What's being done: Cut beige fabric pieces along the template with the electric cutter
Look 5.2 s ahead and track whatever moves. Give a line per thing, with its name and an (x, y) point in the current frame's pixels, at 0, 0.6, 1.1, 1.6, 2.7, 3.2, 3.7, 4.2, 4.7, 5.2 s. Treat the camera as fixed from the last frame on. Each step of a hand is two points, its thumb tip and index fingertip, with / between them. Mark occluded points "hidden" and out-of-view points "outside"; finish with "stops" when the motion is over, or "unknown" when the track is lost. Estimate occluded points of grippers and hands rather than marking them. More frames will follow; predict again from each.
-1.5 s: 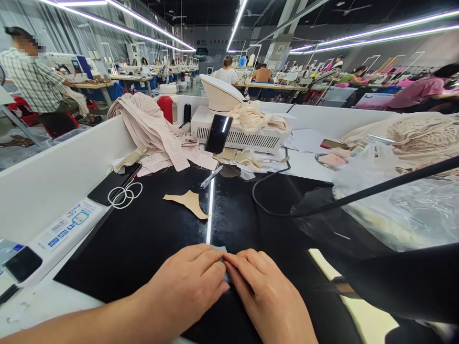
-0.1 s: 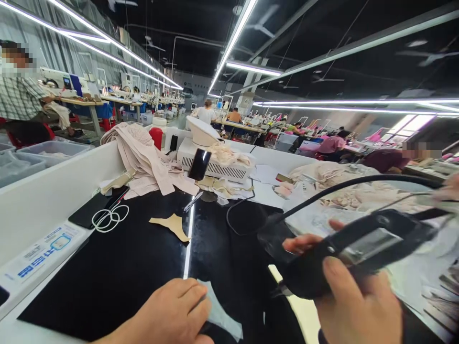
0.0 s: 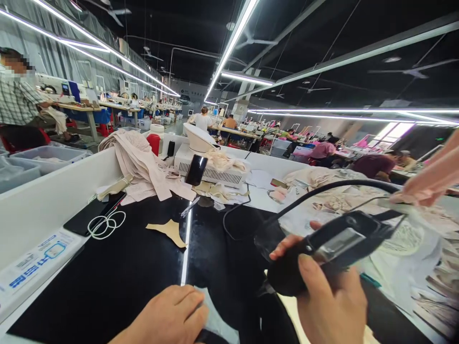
black electric cutter: (331, 250) (283, 243) (276, 241) (276, 237) (266, 235) (259, 232) (327, 266) (353, 289) (327, 285) (334, 289)
translucent gray fabric piece: (209, 312) (209, 311) (207, 311) (208, 310) (208, 311) (208, 311) (206, 321) (208, 315) (218, 332) (209, 322)
left hand: outside/(205, 307) outside/(206, 315) outside/(206, 313) outside/(206, 312) outside/(206, 314) outside/(205, 312) outside/(208, 328) outside/(207, 319) outside/(222, 334) outside/(218, 339)
right hand: (294, 243)/(305, 225) (246, 249)/(256, 224) (239, 249)/(251, 226) (238, 242)/(250, 226) (234, 241)/(244, 221) (228, 239)/(238, 220) (283, 274)/(284, 243) (309, 301)/(306, 261) (290, 306)/(290, 273) (293, 309)/(292, 271)

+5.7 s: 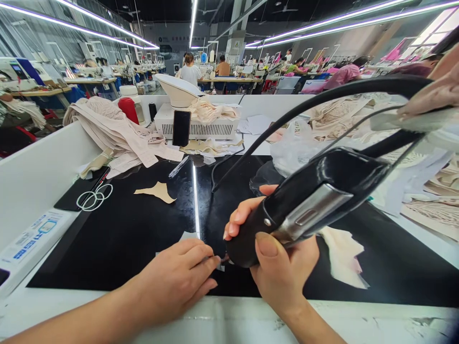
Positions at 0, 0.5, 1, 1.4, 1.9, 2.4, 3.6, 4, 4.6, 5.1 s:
black electric cutter: (307, 203) (318, 199) (318, 198) (320, 200) (316, 202) (313, 202) (320, 211) (300, 202) (203, 181) (199, 182)
translucent gray fabric piece: (191, 239) (188, 241) (188, 241) (188, 241) (187, 241) (187, 240) (188, 241) (188, 251) (180, 255) (182, 254)
left hand: (216, 282)/(221, 262) (215, 284)/(218, 266) (215, 285)/(217, 267) (212, 286)/(216, 266) (214, 285)/(216, 266) (216, 286)/(219, 266) (215, 285)/(220, 268) (165, 261)/(175, 246) (162, 260)/(168, 253) (163, 254)/(167, 249)
right hand: (254, 228)/(262, 201) (267, 221)/(273, 190) (266, 221)/(274, 189) (265, 225)/(273, 190) (263, 229)/(270, 201) (263, 228)/(270, 194) (260, 233)/(269, 202) (260, 220)/(266, 185) (169, 204)/(190, 174) (164, 209)/(186, 179)

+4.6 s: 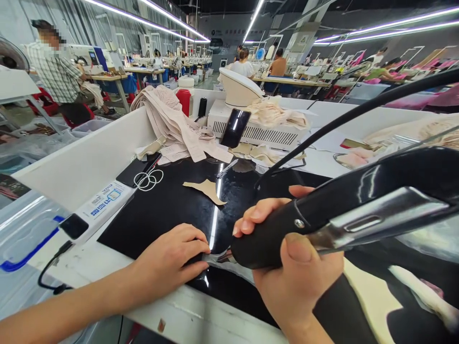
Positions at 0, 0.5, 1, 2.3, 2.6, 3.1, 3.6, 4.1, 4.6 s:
black electric cutter: (348, 210) (334, 208) (334, 208) (321, 204) (320, 205) (308, 194) (305, 198) (305, 196) (303, 193)
translucent gray fabric piece: (224, 264) (227, 264) (227, 265) (227, 260) (227, 261) (225, 256) stops
left hand: (204, 262)/(211, 257) (206, 257)/(210, 252) (206, 252)/(207, 257) (196, 247)/(204, 249) (198, 249)/(207, 249) (195, 249)/(204, 249) (198, 244)/(204, 242) (200, 255)/(205, 249) (204, 256)/(206, 252)
right hand: (286, 224)/(295, 190) (273, 227)/(284, 194) (272, 225)/(285, 192) (257, 220)/(270, 205) (254, 219)/(270, 204) (253, 207)/(270, 187) (249, 211)/(265, 192) (250, 208)/(267, 190) (249, 203)/(265, 188)

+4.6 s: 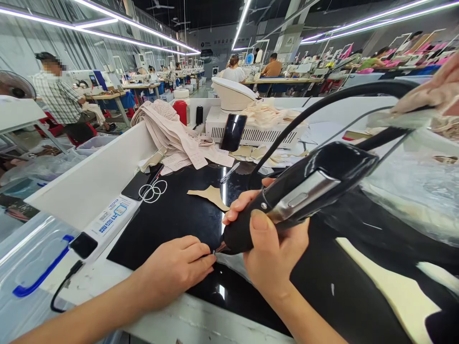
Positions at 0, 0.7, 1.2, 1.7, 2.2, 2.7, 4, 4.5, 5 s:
black electric cutter: (300, 193) (297, 198) (286, 199) (386, 214) (399, 224) (369, 211) (324, 231) (300, 235) (338, 215)
translucent gray fabric piece: (235, 262) (232, 264) (231, 263) (244, 279) (240, 278) (241, 279) (243, 278) (239, 278) (240, 251)
left hand: (213, 265)/(215, 261) (205, 252)/(212, 252) (206, 255)/(216, 252) (213, 274)/(207, 285) (217, 289)/(236, 266) (213, 300)/(239, 264) (222, 299)/(245, 260) (222, 305)/(248, 261) (223, 291)/(227, 271)
right hand: (249, 208)/(264, 191) (247, 215)/(259, 199) (239, 211)/(255, 198) (306, 229)/(320, 204) (311, 240)/(318, 207) (290, 224)/(303, 209) (291, 231)/(299, 199) (273, 245)/(284, 205) (296, 215)/(312, 188)

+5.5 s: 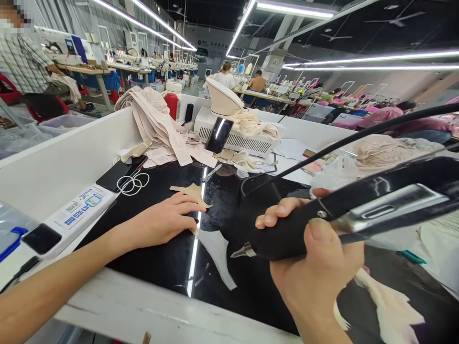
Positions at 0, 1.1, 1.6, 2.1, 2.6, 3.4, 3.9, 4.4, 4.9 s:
black electric cutter: (359, 210) (352, 220) (325, 211) (322, 212) (331, 222) (340, 234) (362, 249) (384, 240) (390, 235)
translucent gray fabric piece: (216, 247) (213, 256) (211, 257) (211, 256) (210, 256) (209, 258) (210, 259) (216, 260) (218, 270)
left hand: (187, 224)/(193, 237) (220, 281)/(223, 251) (213, 283)/(219, 254) (215, 285)/(220, 253) (213, 282)/(219, 252) (214, 284)/(225, 245) (214, 285)/(223, 249) (201, 272)/(213, 263) (202, 301)/(220, 284)
right hand: (304, 210)/(317, 192) (301, 222)/(309, 206) (281, 217)/(288, 206) (273, 214)/(282, 206) (279, 227)/(288, 210) (286, 240)/(291, 216) (299, 257)/(299, 228) (319, 243)/(326, 218) (326, 236)/(332, 213)

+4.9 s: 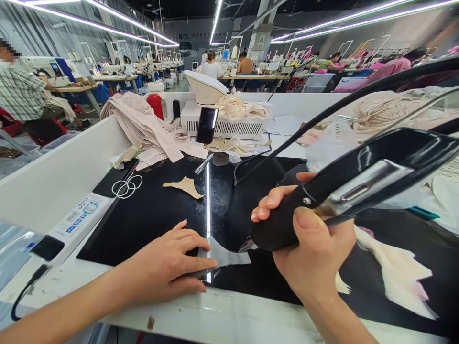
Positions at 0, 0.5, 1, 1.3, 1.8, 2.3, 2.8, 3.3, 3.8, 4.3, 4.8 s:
black electric cutter: (348, 188) (320, 200) (318, 201) (317, 192) (318, 192) (322, 197) (325, 198) (326, 201) (322, 195) (313, 206) (303, 214)
translucent gray fabric piece: (217, 255) (213, 254) (212, 256) (214, 251) (215, 255) (216, 255) (217, 255) (216, 254) (216, 255) (213, 257) (209, 261)
left hand: (203, 285)/(219, 268) (202, 301)/(222, 274) (200, 263)/(216, 261) (202, 273)/(220, 257) (203, 281)/(221, 259) (204, 284)/(224, 259) (203, 283)/(222, 256) (203, 283)/(222, 257) (203, 282)/(222, 257) stops
right hand: (291, 201)/(301, 179) (260, 224)/(267, 193) (259, 226)/(268, 191) (263, 214)/(271, 186) (265, 216)/(272, 185) (263, 221)/(272, 186) (267, 222)/(276, 190) (273, 223)/(280, 191) (265, 215)/(277, 187) (253, 226)/(264, 195) (244, 237)/(255, 205)

